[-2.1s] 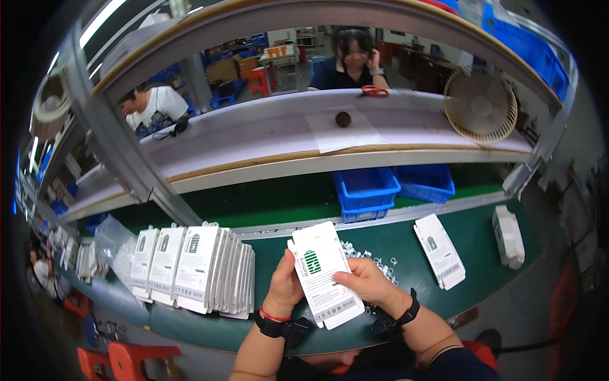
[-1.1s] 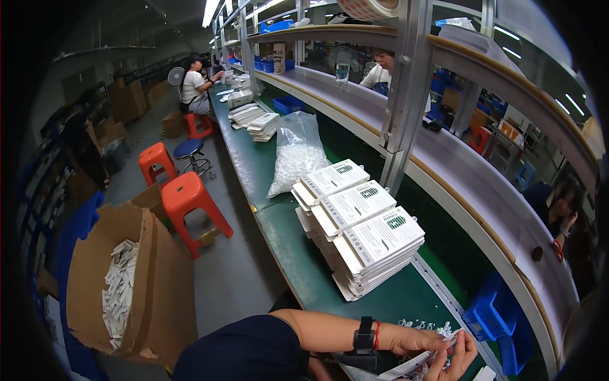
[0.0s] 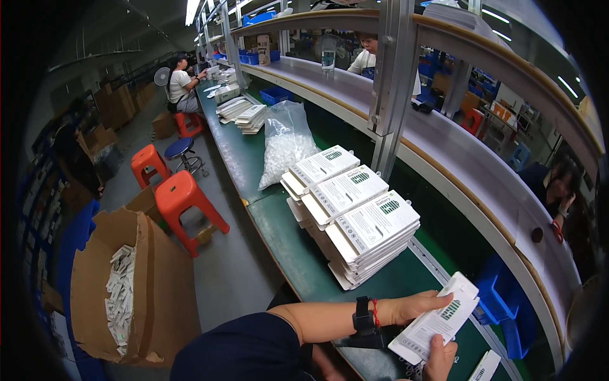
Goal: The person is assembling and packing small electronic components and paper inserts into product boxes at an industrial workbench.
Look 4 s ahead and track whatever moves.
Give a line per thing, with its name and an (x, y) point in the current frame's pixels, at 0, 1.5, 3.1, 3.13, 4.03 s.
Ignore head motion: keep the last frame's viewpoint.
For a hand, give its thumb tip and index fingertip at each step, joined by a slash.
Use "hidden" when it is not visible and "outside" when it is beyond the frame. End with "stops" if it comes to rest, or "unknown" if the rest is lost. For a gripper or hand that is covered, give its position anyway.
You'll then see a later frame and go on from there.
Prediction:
white battery box with green logo: (435, 319) (448, 330) (439, 310) (440, 310) (430, 314)
left hand: (453, 295)/(460, 315) (447, 328)/(439, 335) (435, 332)/(458, 286) (435, 332)/(458, 287) (428, 331)/(462, 297)
right hand: (437, 337)/(435, 330) (468, 331)/(457, 327) (458, 327)/(448, 316) (458, 326)/(449, 315) (450, 331)/(460, 311)

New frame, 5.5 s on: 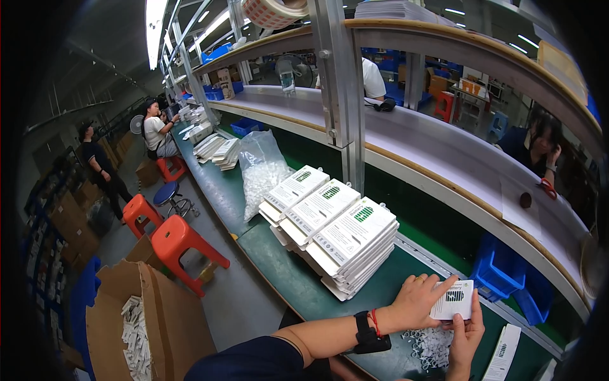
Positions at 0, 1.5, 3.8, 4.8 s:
white battery box with green logo: (441, 301) (316, 196) stops
white battery box with green logo: (502, 353) (502, 353) (447, 327) (427, 336)
left hand: (441, 318)/(454, 274) (337, 218)/(318, 184) (438, 294)/(441, 289) (437, 317)/(444, 313)
right hand: (459, 314)/(474, 290) (466, 306)/(463, 300) (466, 311)/(465, 304) (437, 319)/(437, 317)

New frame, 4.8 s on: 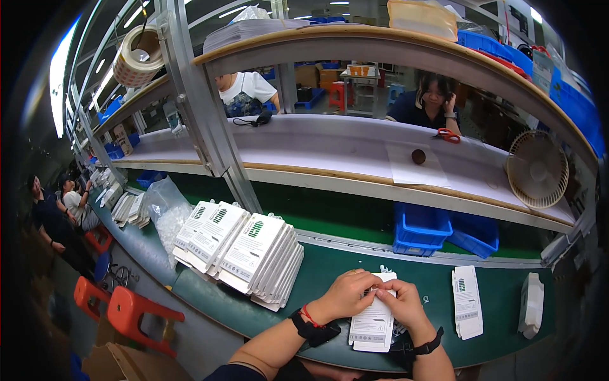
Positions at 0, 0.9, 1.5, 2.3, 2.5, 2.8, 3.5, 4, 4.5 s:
white battery box with green logo: (373, 312) (376, 310) (375, 309) (378, 308) (374, 302) (373, 302) (367, 311) (360, 314) (368, 325)
small white plastic hang hook: hidden (377, 287) (376, 289) (376, 290) (372, 287) (369, 285) (363, 281) hidden hidden
left hand: (374, 292)/(379, 287) (373, 292)/(377, 288) (372, 292)/(375, 288) (377, 294)/(372, 290) (372, 290)/(372, 288) (370, 284)/(369, 283) (369, 280)/(365, 281) (365, 279)/(363, 282) (375, 292)/(372, 294)
right hand: (377, 293)/(377, 292) (379, 291)/(380, 291) (379, 291)/(379, 292) (382, 291)/(383, 291) (386, 292)/(387, 272) (380, 295)/(377, 279) (374, 303)/(369, 292) (371, 303)/(368, 290) (381, 292)/(379, 289)

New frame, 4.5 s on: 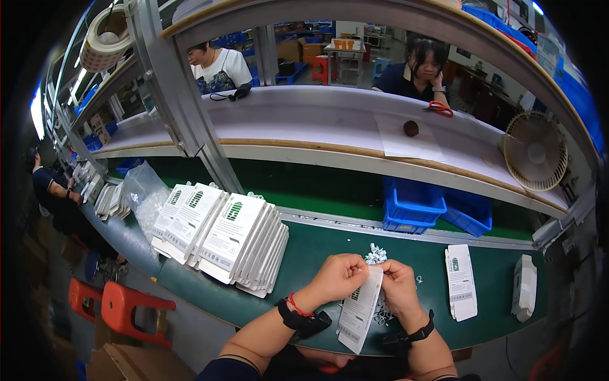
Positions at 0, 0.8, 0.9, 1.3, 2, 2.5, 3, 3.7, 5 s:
white battery box with green logo: (361, 309) (367, 306) (364, 302) (353, 278) (353, 284) (360, 298) (362, 303) (351, 280) (380, 260)
left hand: (366, 273)/(363, 275) (373, 279)/(375, 266) (370, 275)/(370, 264) (351, 249)/(346, 232) (324, 280)/(382, 253) (347, 275)/(385, 282) (380, 303)/(395, 282) (336, 272)/(376, 248) (370, 274)/(377, 282)
right hand: (373, 273)/(370, 269) (381, 269)/(384, 265) (379, 268)/(381, 265) (362, 285)/(354, 280) (364, 292)/(354, 287) (373, 285)/(374, 263) (378, 285)/(385, 279) (362, 292)/(354, 301) (396, 262)/(380, 265)

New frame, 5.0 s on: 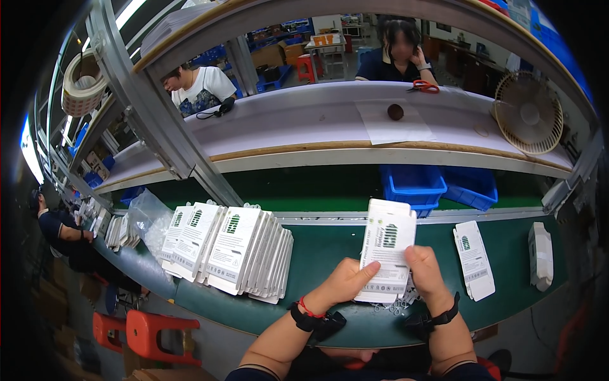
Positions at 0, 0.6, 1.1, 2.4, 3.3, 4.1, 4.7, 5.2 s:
white battery box with green logo: (386, 251) (384, 247) (364, 256) (355, 264) (364, 251) (374, 260) (361, 251) (360, 248)
left hand: (377, 266)/(387, 273) (383, 272)/(369, 226) (384, 272)/(366, 226) (379, 281)/(385, 244) (373, 272)/(358, 225) (376, 279)/(372, 234) (369, 269)/(356, 227) (377, 269)/(348, 228)
right hand: (403, 250)/(388, 256) (405, 244)/(392, 258) (389, 259)/(377, 261) (382, 260)/(384, 253) (395, 250)/(390, 232) (405, 249)/(404, 245) (383, 264)/(388, 232) (405, 244)/(421, 212)

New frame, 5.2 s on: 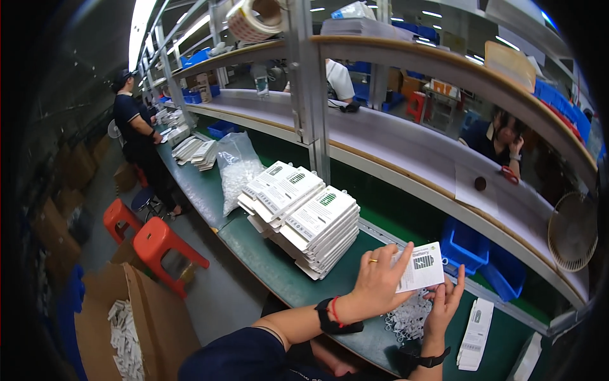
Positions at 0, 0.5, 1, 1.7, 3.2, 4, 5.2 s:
white battery box with green logo: (407, 270) (326, 204) stops
white battery box with green logo: (475, 334) (475, 334) (475, 334) (475, 334) (476, 322) (484, 325) (406, 306)
small white plastic hang hook: hidden hidden hidden hidden (377, 281) (401, 283) (410, 290)
left hand: (412, 291)/(411, 247) (348, 223)/(335, 193) (414, 271)/(414, 266) (398, 246)/(398, 239) (374, 281)/(372, 276) (397, 285)/(400, 282) (409, 292)/(409, 289)
right hand: (439, 285)/(462, 268) (426, 281)/(425, 273) (310, 316)/(315, 299) (315, 286)/(327, 275) (470, 316)/(486, 312) (479, 325)/(501, 315) (411, 295)/(412, 294)

